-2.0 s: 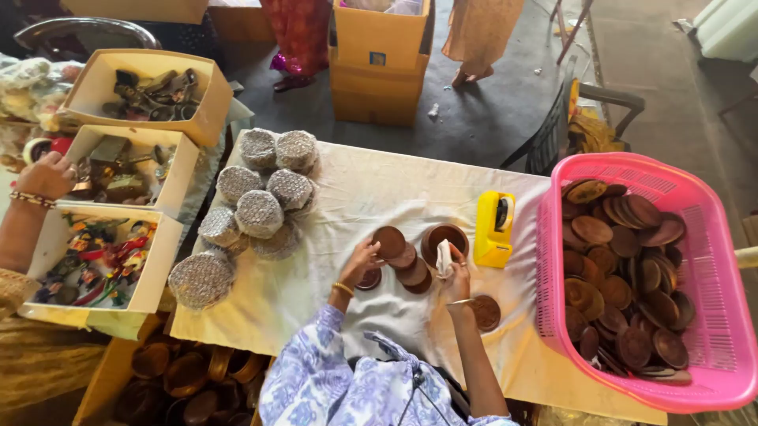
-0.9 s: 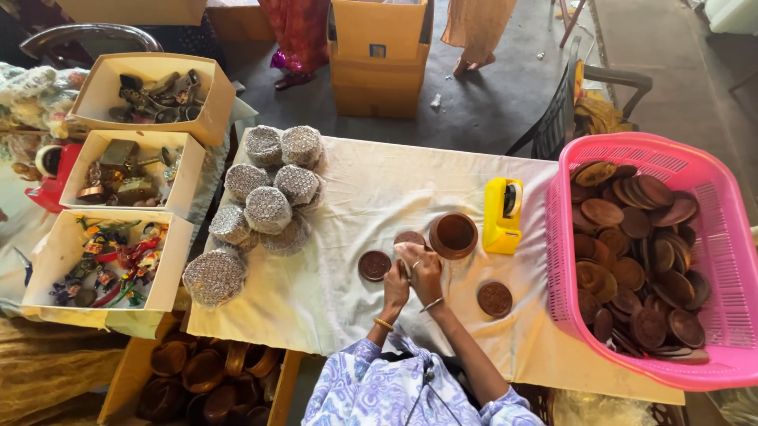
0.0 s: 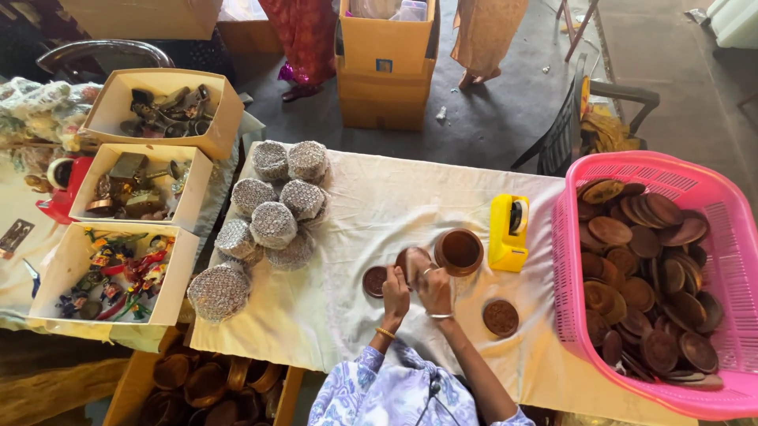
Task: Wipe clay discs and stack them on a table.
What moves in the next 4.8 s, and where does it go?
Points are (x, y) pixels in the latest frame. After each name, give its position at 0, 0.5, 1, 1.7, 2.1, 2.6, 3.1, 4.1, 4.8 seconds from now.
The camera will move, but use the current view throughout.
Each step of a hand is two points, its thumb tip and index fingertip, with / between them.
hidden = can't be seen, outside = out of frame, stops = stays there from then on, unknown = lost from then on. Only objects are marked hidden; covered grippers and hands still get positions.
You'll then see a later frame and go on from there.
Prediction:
brown clay disc: (405, 267) (411, 246) (406, 232) (328, 155) (410, 249) (416, 249) (408, 265) (426, 271) (429, 275)
small white wiping cloth: (416, 262) (423, 238) (423, 232) (352, 156) (426, 268) (422, 260) (415, 263) (439, 259) (435, 258)
left hand: (401, 265)/(403, 264) (406, 224)/(422, 215) (417, 225)/(418, 213) (340, 149)/(333, 132) (427, 258)/(434, 233) (405, 244)/(414, 235) (388, 238)/(427, 240) (426, 282)/(424, 274) (429, 285)/(423, 282)
right hand: (421, 275)/(416, 258) (427, 252)/(418, 231) (411, 268)/(433, 249) (382, 345)/(375, 336) (423, 277)/(439, 243) (416, 276)/(414, 253) (415, 274)/(409, 251) (437, 266)/(438, 245) (438, 266)/(429, 250)

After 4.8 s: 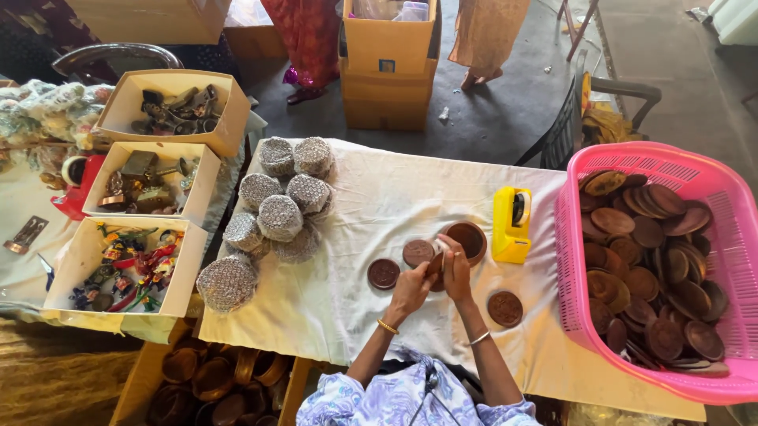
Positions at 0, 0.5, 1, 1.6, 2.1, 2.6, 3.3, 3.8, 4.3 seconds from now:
brown clay disc: (435, 265) (437, 266) (433, 270) (432, 269) (424, 275) (429, 275) (434, 262) (421, 279) (424, 274)
small white wiping cloth: (441, 246) (449, 248) (446, 256) (441, 253) (426, 257) (432, 256) (449, 247) (421, 260) (427, 252)
right hand: (444, 253)/(435, 239) (451, 250)/(444, 244) (447, 255)/(446, 248) (442, 254)/(438, 245) (427, 265)/(425, 247) (430, 267)/(425, 249) (448, 253)/(441, 243) (426, 270)/(417, 254) (431, 262)/(422, 247)

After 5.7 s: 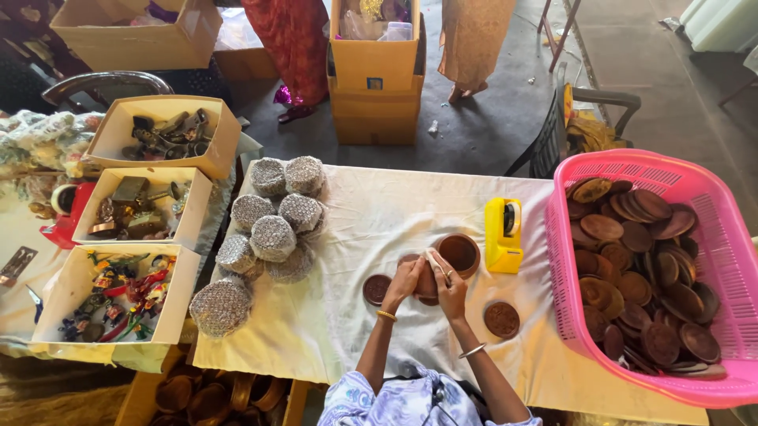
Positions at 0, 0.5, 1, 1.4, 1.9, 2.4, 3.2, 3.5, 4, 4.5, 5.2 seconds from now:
brown clay disc: (425, 279) (420, 270) (425, 276) (420, 270) (428, 279) (425, 267) (430, 286) (421, 255) (430, 276) (434, 285) (422, 264)
left hand: (419, 255)/(424, 263) (414, 252)/(417, 265) (425, 266)/(429, 272) (414, 250)/(418, 266) (418, 256)/(425, 265) (415, 251)/(423, 261) (426, 272)/(434, 283) (413, 250)/(414, 248) (427, 261)/(435, 260) (425, 267)/(435, 272) (406, 252)/(414, 252)
right hand: (436, 265)/(435, 249) (433, 267)/(430, 252) (444, 271)/(435, 260) (439, 270)/(435, 255) (445, 268)/(440, 255) (449, 264)/(440, 254) (446, 273)/(435, 267) (434, 269)/(438, 251) (455, 261)/(439, 254) (459, 254)/(434, 262) (446, 259)/(433, 251)

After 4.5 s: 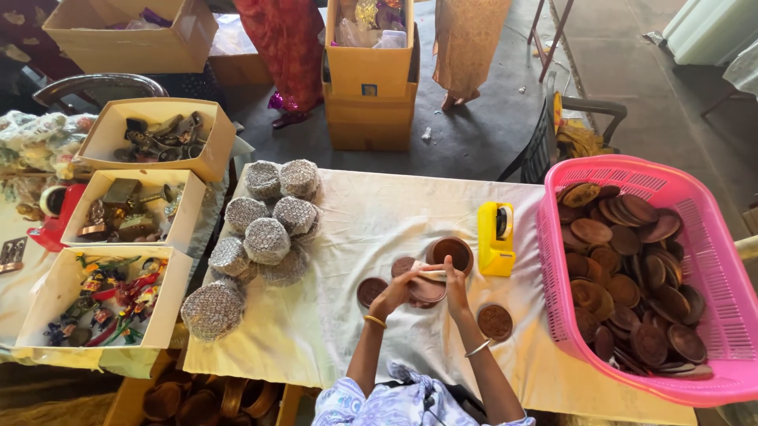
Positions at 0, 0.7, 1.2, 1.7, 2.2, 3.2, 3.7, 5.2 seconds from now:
brown clay disc: (425, 288) (413, 267) (405, 271) (419, 279) (419, 290) (416, 279) (410, 264) (400, 277)
small white wiping cloth: (432, 273) (427, 258) (423, 262) (433, 270) (423, 274) (420, 265) (427, 268) (421, 273)
left hand: (417, 270)/(427, 275) (397, 255)/(406, 255) (396, 258)/(415, 266) (407, 277)/(412, 287) (415, 282)/(416, 293) (411, 272)/(412, 282) (409, 258)/(408, 273) (374, 259)/(406, 250)
right hand: (450, 256)/(426, 265) (437, 262)/(425, 254) (439, 258)/(419, 257) (454, 255)/(425, 267) (443, 264)/(420, 272) (434, 258)/(417, 263) (427, 270)/(425, 261) (429, 270)/(427, 261)

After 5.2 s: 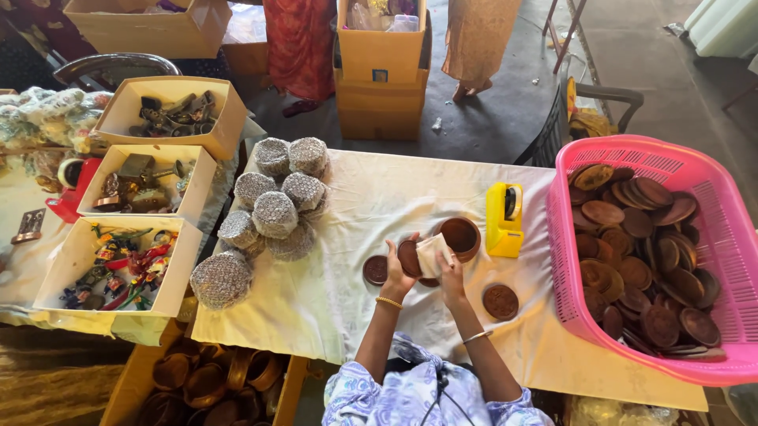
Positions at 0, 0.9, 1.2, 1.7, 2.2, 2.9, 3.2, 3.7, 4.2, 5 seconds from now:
small white wiping cloth: (432, 254) (403, 261) (405, 257) (413, 257) (434, 248) (414, 260) (417, 253) (418, 255) (420, 250) (417, 261)
left hand: (386, 240)/(418, 232) (377, 242)/(408, 232) (378, 241)/(410, 233) (394, 239)/(428, 248) (404, 241)/(424, 240) (385, 239)/(423, 237) (379, 239)/(415, 231) (392, 239)/(430, 245) (397, 247)/(418, 250) (400, 247)/(419, 251)
right hand: (440, 251)/(439, 243) (390, 279)/(389, 255) (391, 274)/(389, 254) (405, 266)/(400, 257) (426, 253)/(430, 237) (405, 269)/(403, 254) (411, 258)/(411, 248) (416, 262)/(409, 252) (417, 258)/(417, 240) (409, 266)/(411, 254)

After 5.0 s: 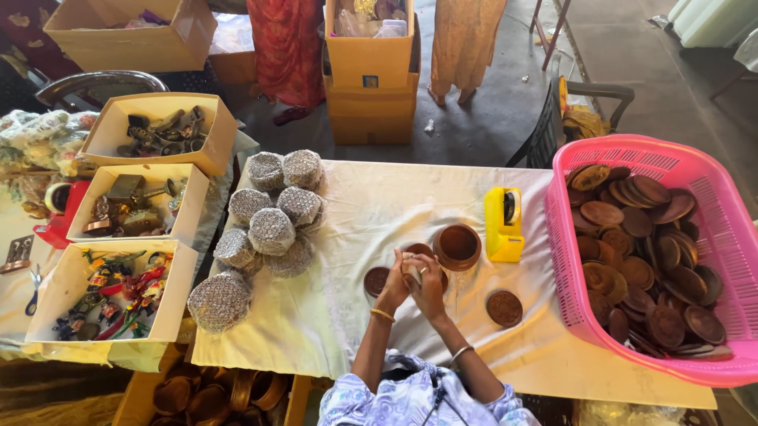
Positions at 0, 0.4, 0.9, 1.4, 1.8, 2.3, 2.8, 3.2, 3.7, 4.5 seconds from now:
brown clay disc: (411, 271) (416, 267) (410, 255) (404, 259) (416, 284) (405, 267) (410, 263) (402, 262) (407, 269) (425, 268)
small white wiping cloth: (412, 267) (421, 254) (409, 265) (423, 261) (419, 258) (412, 263) (412, 265) (405, 266) (413, 262) (442, 249)
left hand: (395, 253)/(415, 256) (406, 252)/(424, 251) (380, 245)/(424, 249) (387, 247)/(411, 249) (411, 252)/(416, 280) (398, 246)/(405, 251) (385, 244)/(417, 244) (376, 246)/(411, 235) (386, 247)/(425, 240) (432, 282)/(434, 278)
right hand: (404, 273)/(406, 261) (418, 262)/(415, 251) (406, 274)/(399, 264) (418, 270)/(416, 256) (424, 263)/(419, 255) (414, 270)/(415, 253) (414, 270)/(413, 253) (403, 275)/(401, 258) (420, 262)/(413, 246) (443, 255)/(438, 240)

